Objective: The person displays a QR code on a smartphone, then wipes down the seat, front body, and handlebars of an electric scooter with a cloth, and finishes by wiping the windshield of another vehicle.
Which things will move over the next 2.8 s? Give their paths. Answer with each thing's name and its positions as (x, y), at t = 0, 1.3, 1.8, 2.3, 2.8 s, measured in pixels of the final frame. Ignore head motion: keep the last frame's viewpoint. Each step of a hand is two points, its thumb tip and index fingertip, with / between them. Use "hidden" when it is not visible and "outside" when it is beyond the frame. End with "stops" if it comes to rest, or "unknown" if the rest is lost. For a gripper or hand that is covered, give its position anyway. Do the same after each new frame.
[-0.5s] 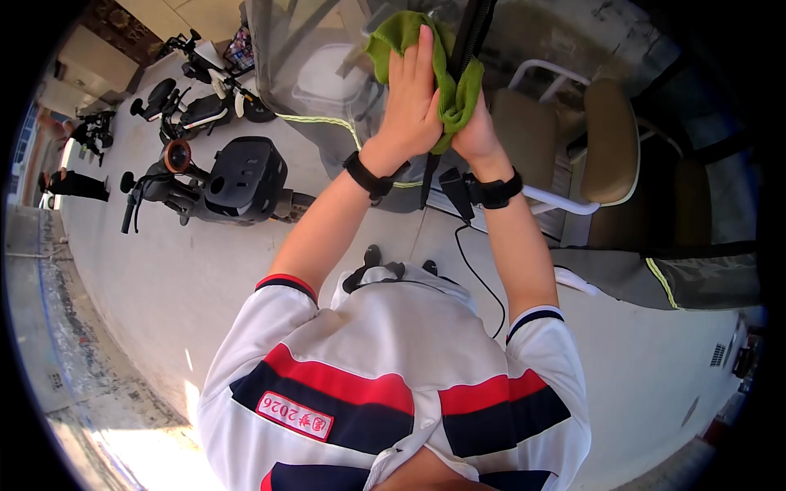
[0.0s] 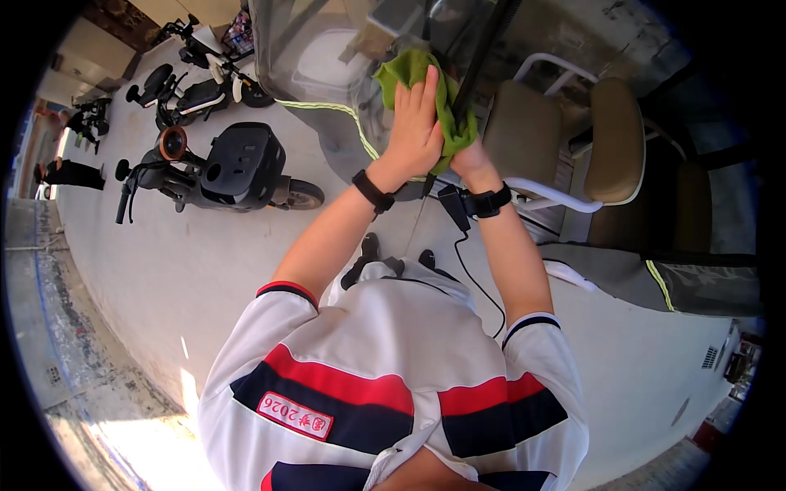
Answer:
green cleaning cloth: (440, 101) (437, 92) (476, 47) outside (479, 4)
left hand: (446, 122)/(426, 66) (437, 113)/(414, 46) (453, 62)/outside outside (473, 10)/outside
right hand: (443, 104)/(428, 83) (466, 87)/(436, 65) (533, 36)/(488, 10) outside outside

